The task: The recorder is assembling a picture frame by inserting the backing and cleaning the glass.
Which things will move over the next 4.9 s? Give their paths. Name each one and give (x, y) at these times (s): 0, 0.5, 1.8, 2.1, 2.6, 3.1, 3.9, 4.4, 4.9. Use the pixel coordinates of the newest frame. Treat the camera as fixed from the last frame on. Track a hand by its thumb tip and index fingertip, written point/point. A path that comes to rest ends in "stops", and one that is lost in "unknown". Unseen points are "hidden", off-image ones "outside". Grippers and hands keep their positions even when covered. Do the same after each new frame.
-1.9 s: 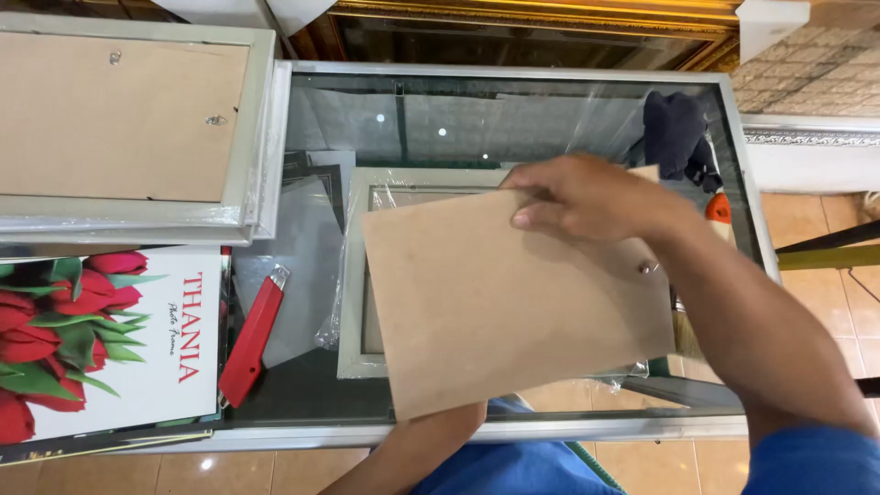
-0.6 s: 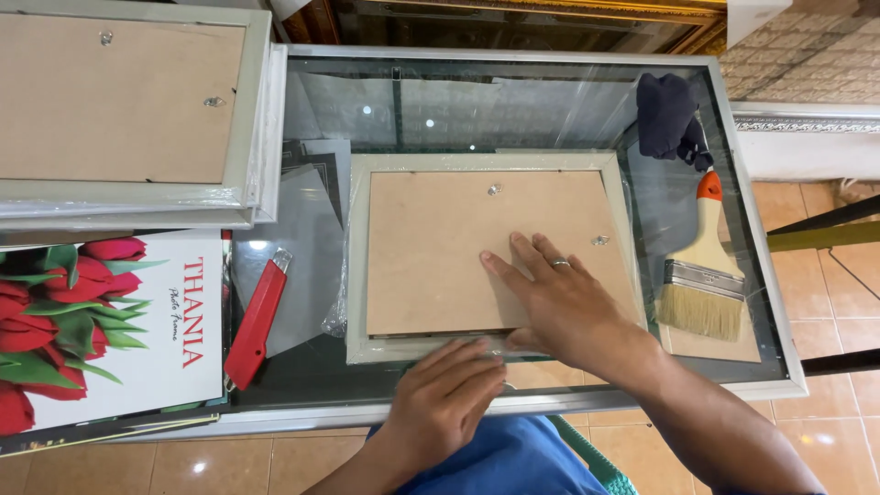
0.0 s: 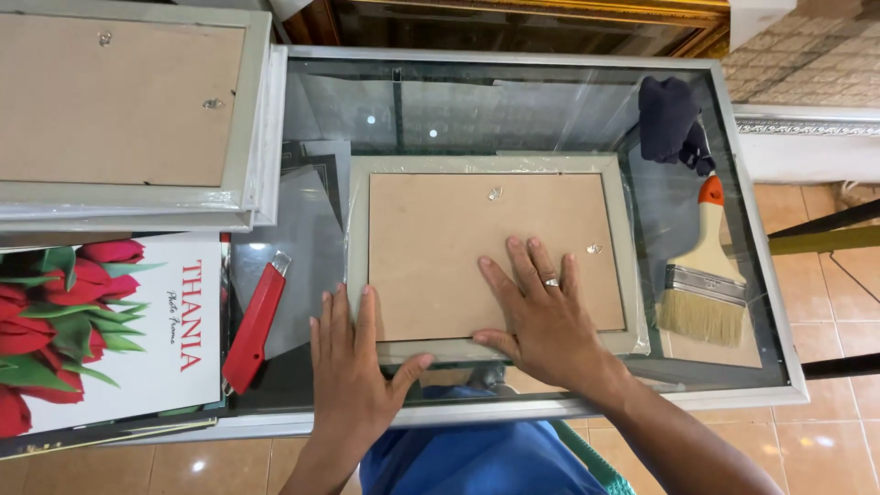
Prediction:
left hand: (430, 359)/(366, 293) (421, 305)/(398, 270) (385, 192)/(379, 196) (357, 254)/(353, 257) (358, 248)/(345, 256) (371, 260)/(370, 266) (402, 336)/(413, 329) (417, 333)/(406, 342) (376, 256)/(341, 245)
right hand: (474, 335)/(489, 262) (497, 275)/(495, 246) (592, 206)/(593, 202) (615, 245)/(621, 253) (629, 229)/(623, 245) (605, 234)/(616, 239) (589, 345)/(571, 326) (573, 334)/(576, 348) (594, 256)/(627, 232)

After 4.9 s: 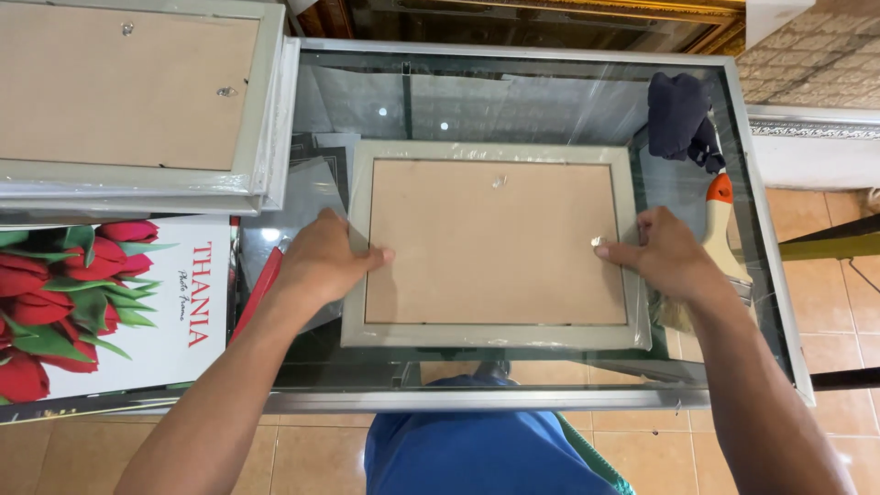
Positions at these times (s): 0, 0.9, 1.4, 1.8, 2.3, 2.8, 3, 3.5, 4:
white ornate picture frame with tulip print: (494, 245) (488, 309) (479, 281) (347, 190) (83, 84) (95, 88) (95, 88) (129, 117) (129, 117)
plastic-wrapped picture frame with brown back: hidden (593, 239) (593, 239) (593, 239) (593, 239) (593, 239) (593, 239) (575, 242) (574, 228)
left hand: (379, 250)/(344, 238) (315, 279)/(293, 276) (423, 409)/(407, 358) (289, 337)/(283, 298) outside/(11, 152) (16, 161)/(30, 150) (18, 163)/(41, 157) (268, 179)/(246, 190) (485, 162)/(446, 117)
right hand: (602, 255)/(638, 230) (771, 292)/(767, 289) (638, 301)/(624, 293) (632, 317)/(550, 247) (611, 439)/(588, 418) (613, 339)/(601, 324) (612, 318)/(598, 312) (586, 341)/(586, 338) (572, 324)/(580, 307)

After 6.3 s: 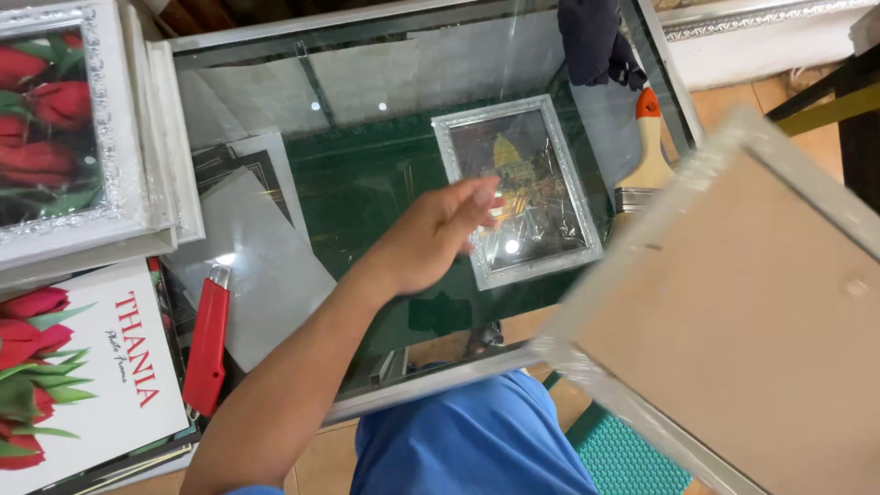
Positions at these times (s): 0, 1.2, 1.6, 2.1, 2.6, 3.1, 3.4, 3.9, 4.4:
plastic-wrapped picture frame with brown back: (756, 323) (426, 227) (426, 227) (426, 227) (440, 219) stops
red utility knife: (208, 344) (211, 305) (259, 286) (398, 192) (340, 179) (348, 265) (360, 275) (315, 147) (410, 124)
left hand: (479, 190)/(484, 175) (239, 315)/(193, 290) (272, 304)/(225, 269) (315, 158)/(322, 163) (280, 148)/(277, 149) stops
right hand: (869, 366)/(851, 357) (567, 198)/(577, 171) (446, 299)/(425, 261) (421, 247)/(407, 176) (340, 192)/(318, 165) (339, 277)/(331, 258) (371, 271)/(345, 258) (353, 131)/(303, 139) (437, 104)/(410, 110)

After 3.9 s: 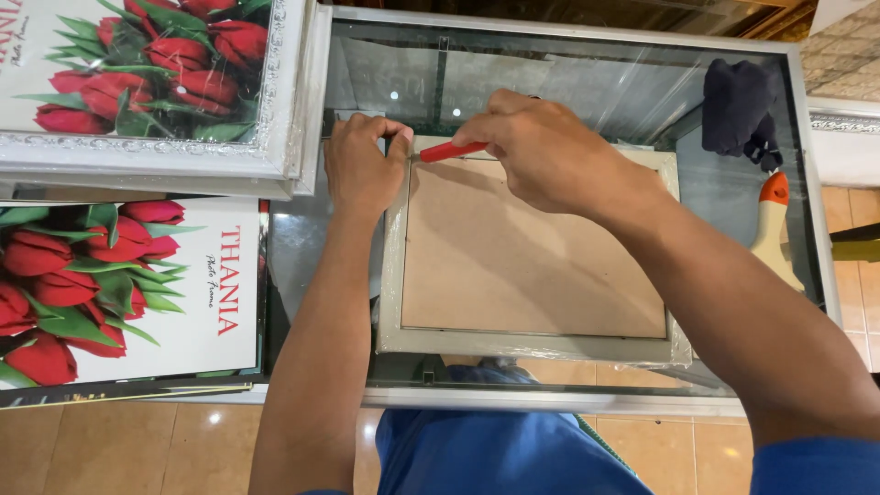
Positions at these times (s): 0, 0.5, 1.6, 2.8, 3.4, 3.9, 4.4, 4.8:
red utility knife: (454, 150) (555, 152) (719, 190) (443, 166) (442, 316) (441, 310) (668, 314) (699, 261)
right hand: (508, 150)/(458, 143) (594, 146)/(563, 143) (742, 208)/(728, 196) (461, 173)/(451, 162) (467, 326)/(455, 321) (511, 313)/(463, 302) (747, 318)/(705, 307) (735, 299)/(728, 262)

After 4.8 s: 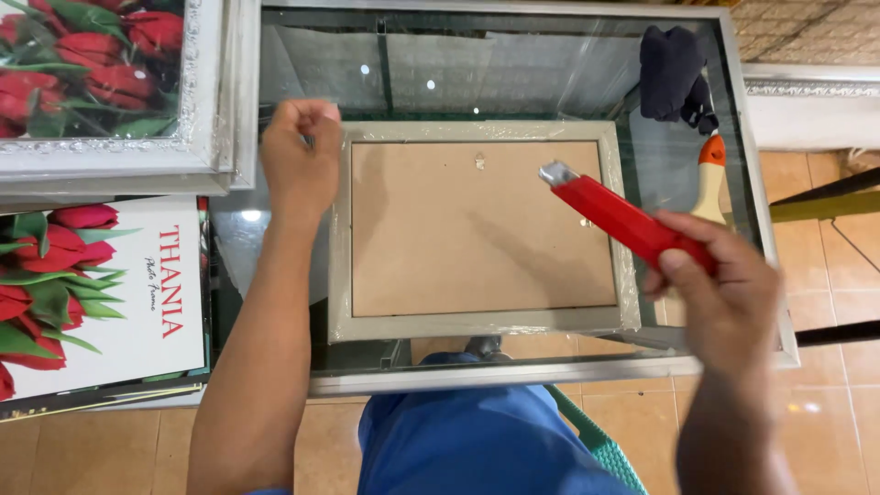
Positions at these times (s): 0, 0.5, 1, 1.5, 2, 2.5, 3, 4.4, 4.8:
red utility knife: (626, 223) (404, 220) (492, 152) (598, 133) (405, 140) (461, 151) (585, 177) (336, 168) (339, 314)
left hand: (341, 123)/(339, 119) (412, 239)/(421, 243) (471, 168)/(458, 167) (572, 118)/(558, 126) (366, 134)/(354, 153) (444, 164)/(445, 155) (564, 196)/(569, 182) (317, 187)/(322, 174) (308, 337)/(313, 336)
right hand: (667, 258)/(658, 222) (481, 292)/(471, 251) (613, 132)/(605, 104) (621, 147)/(619, 109) (616, 150)/(612, 106) (617, 134)/(602, 113) (620, 133)/(601, 115) (600, 139)/(597, 119) (604, 141)/(604, 124)

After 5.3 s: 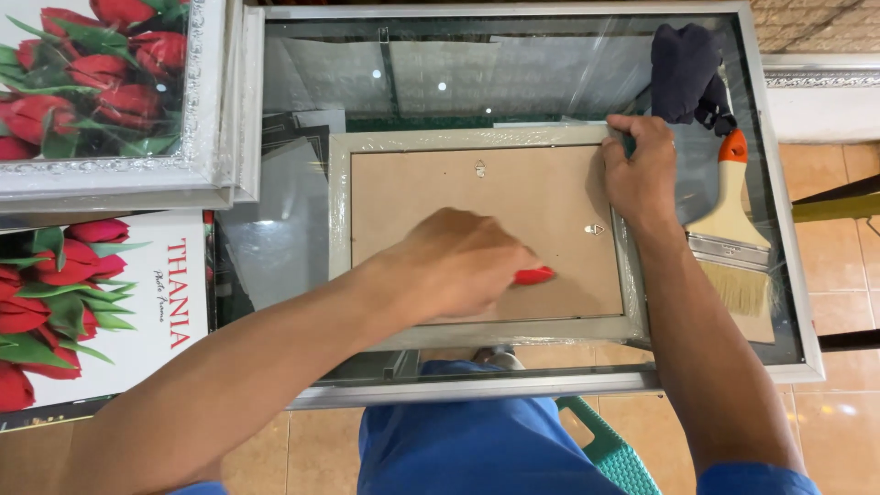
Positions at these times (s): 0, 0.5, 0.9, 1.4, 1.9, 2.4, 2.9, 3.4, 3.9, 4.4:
red utility knife: (531, 275) (614, 303) (372, 325) (267, 275) (260, 298) stops
left hand: (493, 272)/(506, 280) (577, 277)/(570, 297) (309, 334)/(358, 321) (268, 294)/(258, 276) (393, 191)/(394, 182) (405, 168)/(405, 164) (410, 162)/(406, 162) (364, 250)/(353, 253) (381, 275)/(371, 275) (384, 347)/(397, 336)
right hand: (609, 146)/(607, 124) (609, 145)/(607, 124) (607, 144)/(604, 123) (612, 144)/(611, 122) (576, 159)/(576, 148) (558, 160)/(559, 155) (561, 156)/(563, 153) (616, 237)/(625, 237) (612, 273)/(612, 265) (584, 326)/(583, 322)

